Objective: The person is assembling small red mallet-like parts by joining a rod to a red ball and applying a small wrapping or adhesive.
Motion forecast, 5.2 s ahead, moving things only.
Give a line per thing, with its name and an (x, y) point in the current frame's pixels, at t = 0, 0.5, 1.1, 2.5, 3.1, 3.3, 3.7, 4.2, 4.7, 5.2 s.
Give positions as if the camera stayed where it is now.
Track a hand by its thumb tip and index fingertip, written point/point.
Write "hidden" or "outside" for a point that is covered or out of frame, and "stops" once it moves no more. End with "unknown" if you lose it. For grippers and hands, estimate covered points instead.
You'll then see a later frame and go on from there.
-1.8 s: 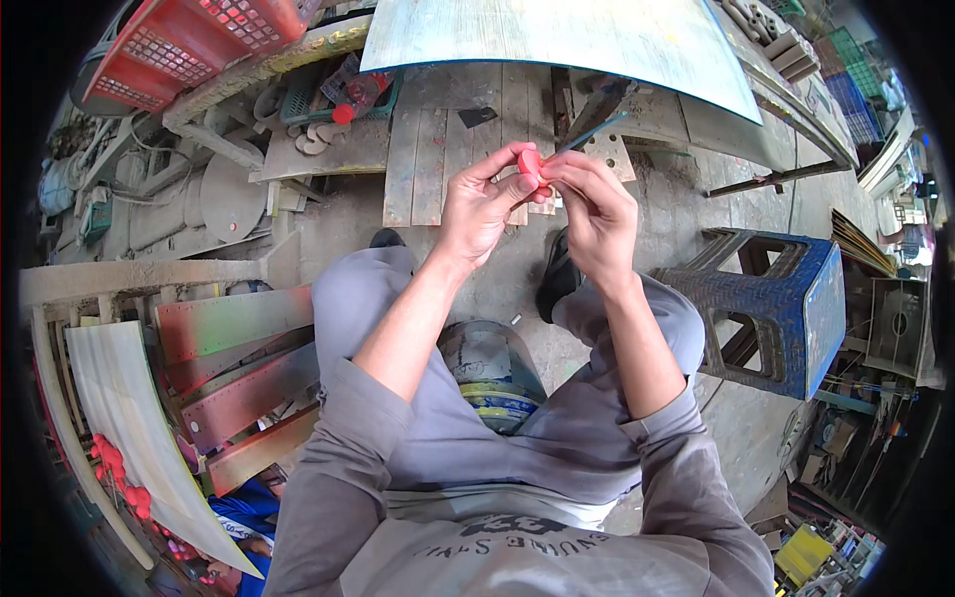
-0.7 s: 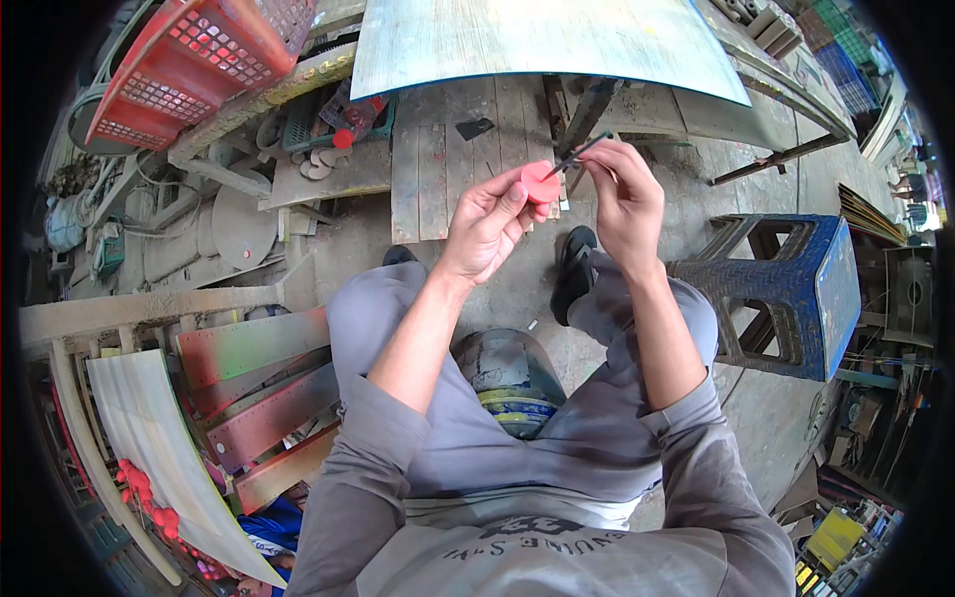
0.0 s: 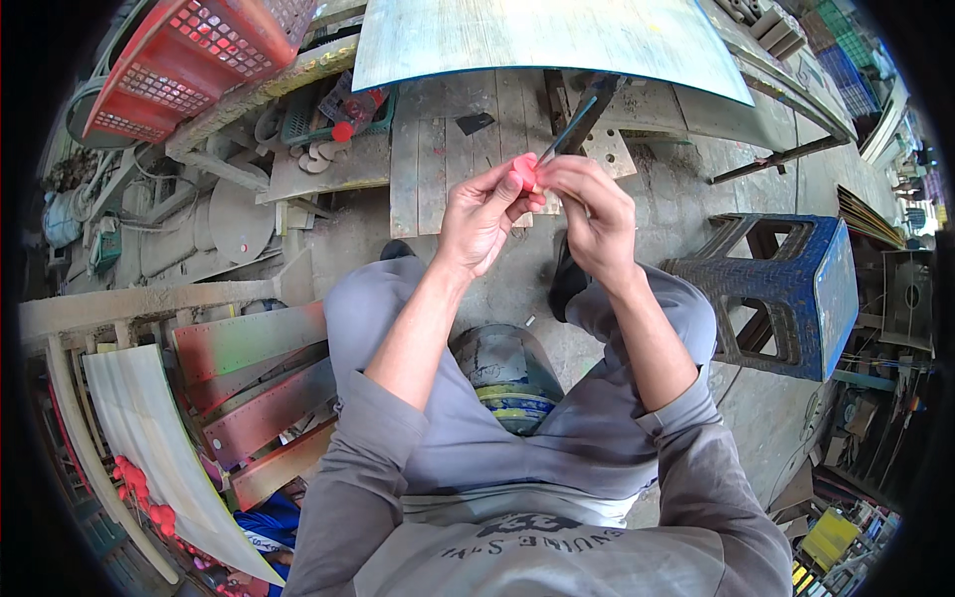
red knob on a blue rod: (527, 170) (520, 169) (522, 170) (539, 177) (541, 202) (541, 191) (548, 188) (547, 181) (537, 191) (547, 183)
small folded tan sandpaper: (540, 182) (533, 196) hidden (574, 188) (573, 203) (573, 192) (578, 200) (574, 192) (563, 203) (570, 199)
left hand: (511, 175)/(526, 156) (504, 171)/(521, 155) (501, 171)/(518, 151) (536, 183)/(529, 144) (542, 188)/(531, 156) (538, 183)/(543, 176) (538, 186)/(538, 168) (530, 173)/(536, 166) (533, 179)/(544, 173) (531, 173)/(542, 166)
right hand: (554, 193)/(544, 183) (555, 198)/(541, 187) (563, 185)/(550, 171) (550, 193)/(571, 190) (551, 212)/(567, 205) (555, 196)/(576, 195) (554, 207)/(576, 203) (558, 194)/(583, 197) (550, 201)/(578, 203) (558, 192)/(588, 197)

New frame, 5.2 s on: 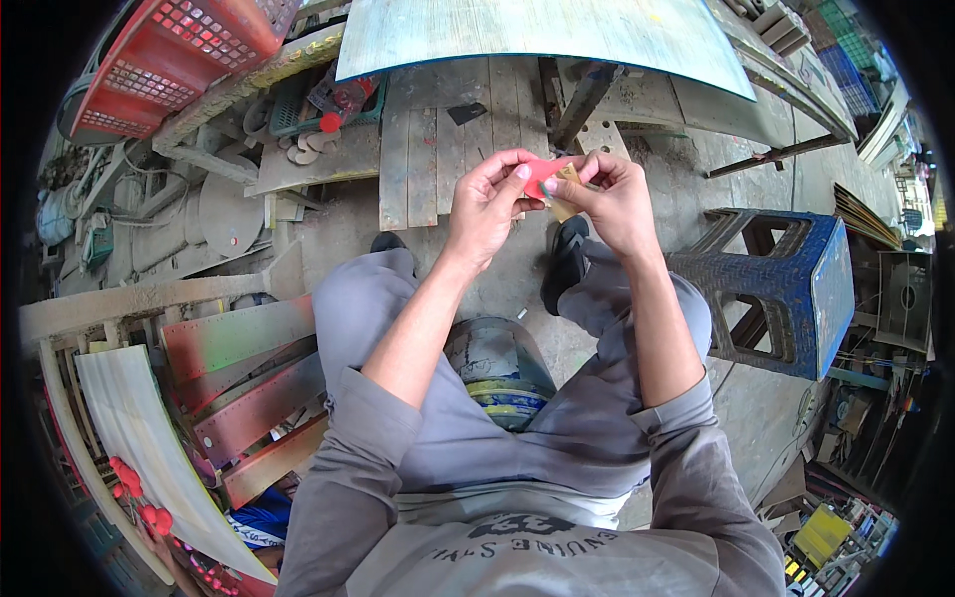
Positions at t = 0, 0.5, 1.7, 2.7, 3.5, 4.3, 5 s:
red knob on a blue rod: (540, 176) (534, 172) (467, 190) outside outside outside hidden
red knob on a red rod: hidden hidden hidden hidden (199, 41) hidden (508, 170)
small folded tan sandpaper: (564, 193) (558, 193) (552, 222) (537, 194) (533, 193) (501, 195) (526, 174)
left hand: (524, 166)/(536, 158) (529, 172)/(547, 165) (464, 197)/(465, 135) outside (189, 52)/(213, 31) unknown
right hand: (552, 186)/(583, 191) (547, 194)/(572, 195) (536, 214)/(565, 207) (519, 191)/(533, 180) (517, 194)/(535, 182) (514, 197)/(480, 177) (540, 192)/(537, 180)

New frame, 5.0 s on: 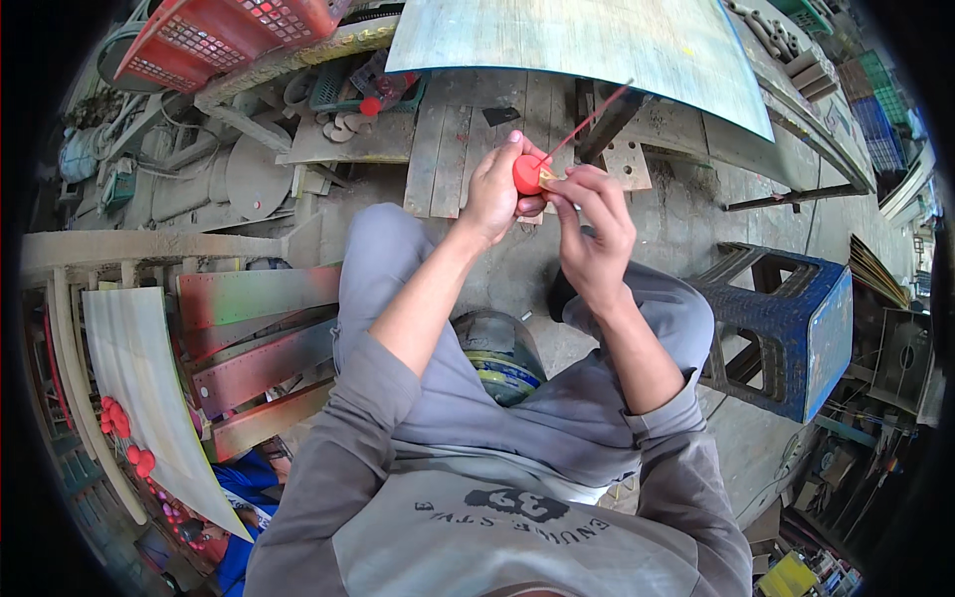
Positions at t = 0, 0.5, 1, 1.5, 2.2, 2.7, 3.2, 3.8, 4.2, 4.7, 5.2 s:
red knob on a red rod: (531, 173) (514, 172) (518, 175) (509, 175) (506, 174) (509, 176) (527, 190) (549, 184) (524, 179) (530, 184) (535, 185)
small folded tan sandpaper: (548, 179) (524, 170) hidden hidden (508, 186) (507, 194) (546, 182) (570, 177) (562, 182) (553, 188) (544, 185)
left hand: (510, 131)/(542, 164) (477, 139)/(507, 157) (480, 146)/(505, 154) (471, 146)/(501, 156) (470, 140)/(494, 141) (480, 139)/(506, 144) (516, 148)/(545, 175) (508, 144)/(553, 173) (486, 155)/(526, 173) (501, 157)/(530, 181) (503, 157)/(531, 181)
right hand: (558, 198)/(557, 186) (534, 186)/(529, 170) (544, 193)/(535, 178) (538, 204)/(525, 189) (534, 213)/(511, 198) (544, 223)/(518, 205) (556, 198)/(544, 187) (579, 169)/(567, 156) (581, 166)/(571, 154) (561, 192)/(556, 180) (559, 195)/(547, 183)

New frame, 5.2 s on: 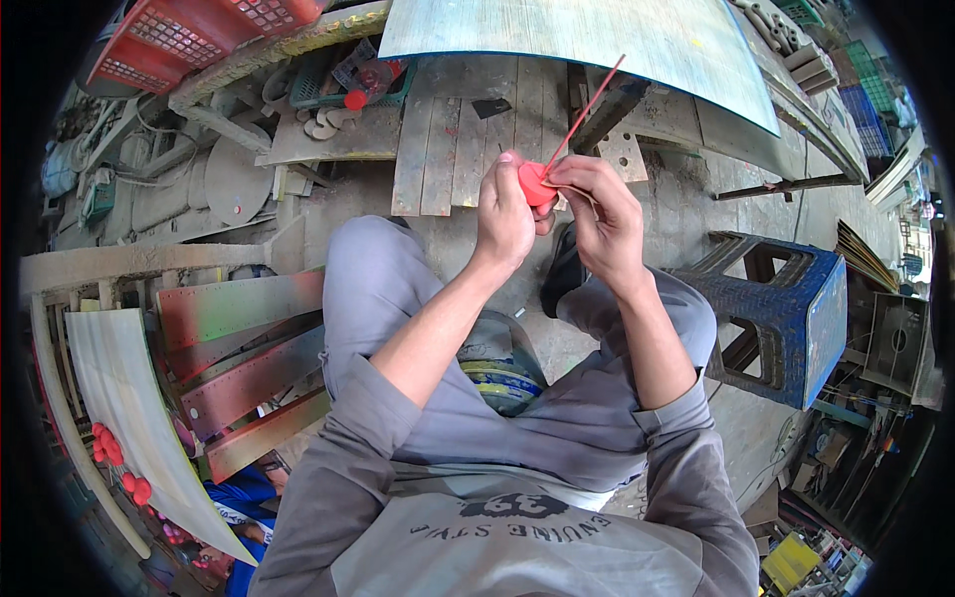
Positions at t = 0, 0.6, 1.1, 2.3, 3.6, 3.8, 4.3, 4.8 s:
red knob on a red rod: (537, 182) (527, 177) (528, 178) (530, 181) (571, 176) (567, 174) (566, 172) (566, 166)
small folded tan sandpaper: (549, 182) (554, 206) hidden (568, 188) (613, 208) (610, 213) (607, 196) (605, 181)
left hand: (503, 153)/(533, 178) (495, 153)/(529, 179) (494, 150)/(524, 172) (507, 150)/(538, 173) (578, 206)/(575, 158) (578, 204)/(573, 159) (571, 196)/(567, 160) (567, 187)/(565, 153)
right hand: (564, 193)/(553, 180) (560, 198)/(546, 188) (569, 193)/(551, 180) (584, 198)/(572, 181) (598, 197)/(594, 186) (596, 200)/(588, 189) (602, 193)/(591, 182) (602, 190)/(595, 176)

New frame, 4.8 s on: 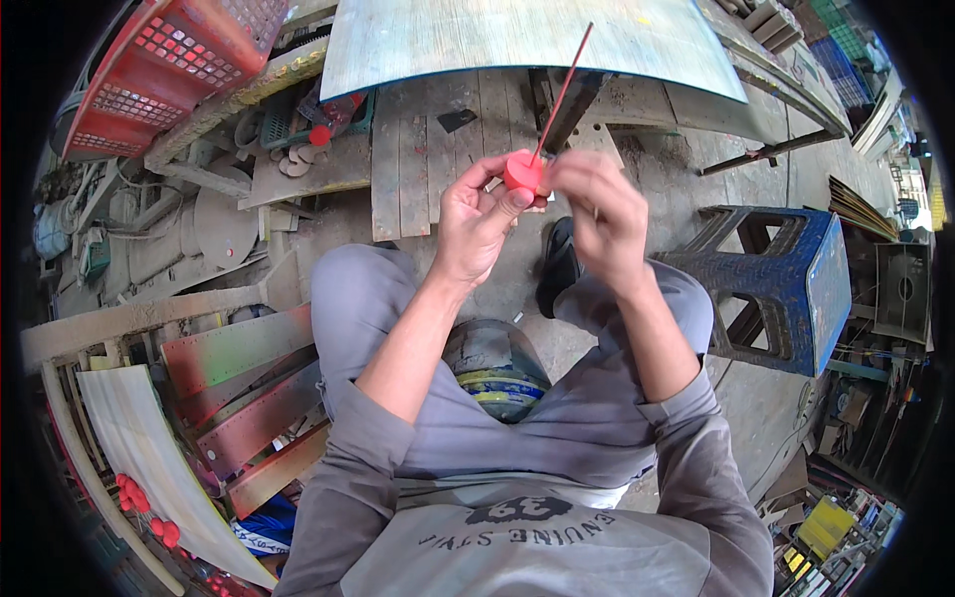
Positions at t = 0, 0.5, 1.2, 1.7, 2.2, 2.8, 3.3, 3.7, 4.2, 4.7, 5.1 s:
red knob on a red rod: (527, 172) (534, 181) (533, 188) (542, 198) (547, 205) (547, 199) (540, 193) (533, 189) (544, 193) (542, 191) (553, 211)
small folded tan sandpaper: (569, 180) (564, 165) (586, 182) (579, 209) (605, 190) (595, 186) (573, 203) (585, 194) (569, 211) (570, 202) (583, 211)
left hand: (529, 193)/(525, 158) (519, 200)/(538, 160) (522, 198)/(530, 153) (538, 206)/(541, 165) (542, 214)/(551, 180) (543, 218)/(543, 183) (537, 214)/(531, 184) (531, 203)/(523, 163) (526, 198)/(527, 168) (527, 209)/(528, 203) (532, 222)/(535, 214)
right hand: (567, 190)/(556, 177) (588, 172)/(581, 162) (597, 172)/(586, 144) (571, 198)/(578, 190) (590, 174)/(584, 172) (579, 174)/(575, 170) (563, 187)/(570, 186) (575, 173)/(570, 175) (548, 203)/(561, 202) (540, 207)/(562, 205) (562, 199)/(575, 200)

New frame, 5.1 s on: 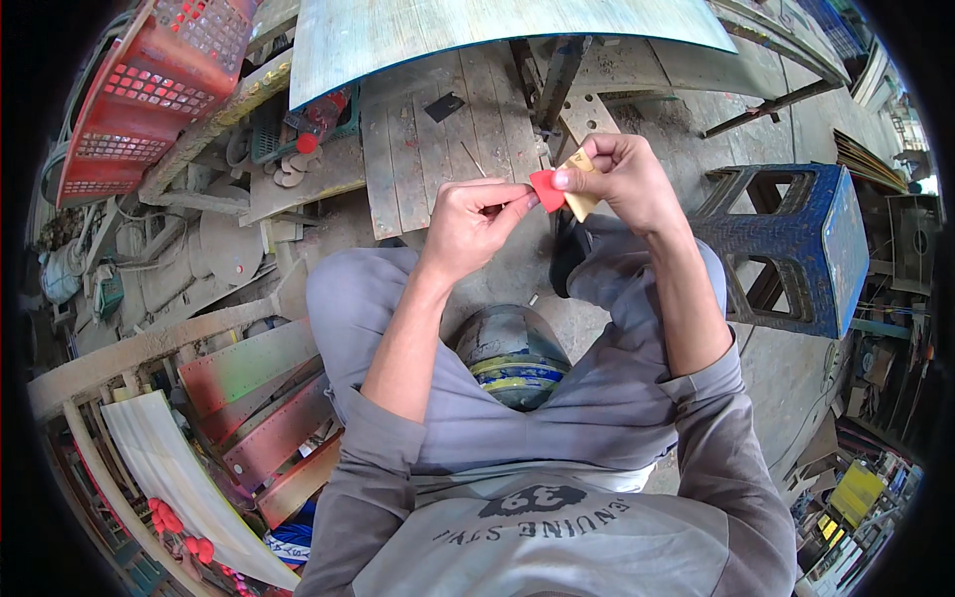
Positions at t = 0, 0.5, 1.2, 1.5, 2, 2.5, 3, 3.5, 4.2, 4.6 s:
red knob on a red rod: (548, 190) (532, 166) (557, 197) (545, 175) (539, 166) (538, 157) (541, 171) (543, 173) (536, 168) (530, 156)
small folded tan sandpaper: (579, 185) (577, 160) (588, 178) (592, 163) (559, 178) (554, 179) (585, 155) (575, 166) (587, 145) (552, 168)
left hand: (527, 203)/(530, 194) (516, 185)/(518, 182) (536, 212)/(540, 207) (531, 194)/(533, 190) (532, 190)/(534, 188) (526, 180)/(530, 181) stops
right hand: (555, 176)/(569, 176) (569, 148)/(565, 144) (577, 172)/(581, 167) (588, 151)/(567, 139) (551, 178)/(571, 172) (542, 184)/(557, 174) (567, 150)/(577, 150) (560, 165)/(570, 162) (574, 134)/(584, 141) (544, 166)/(562, 162)

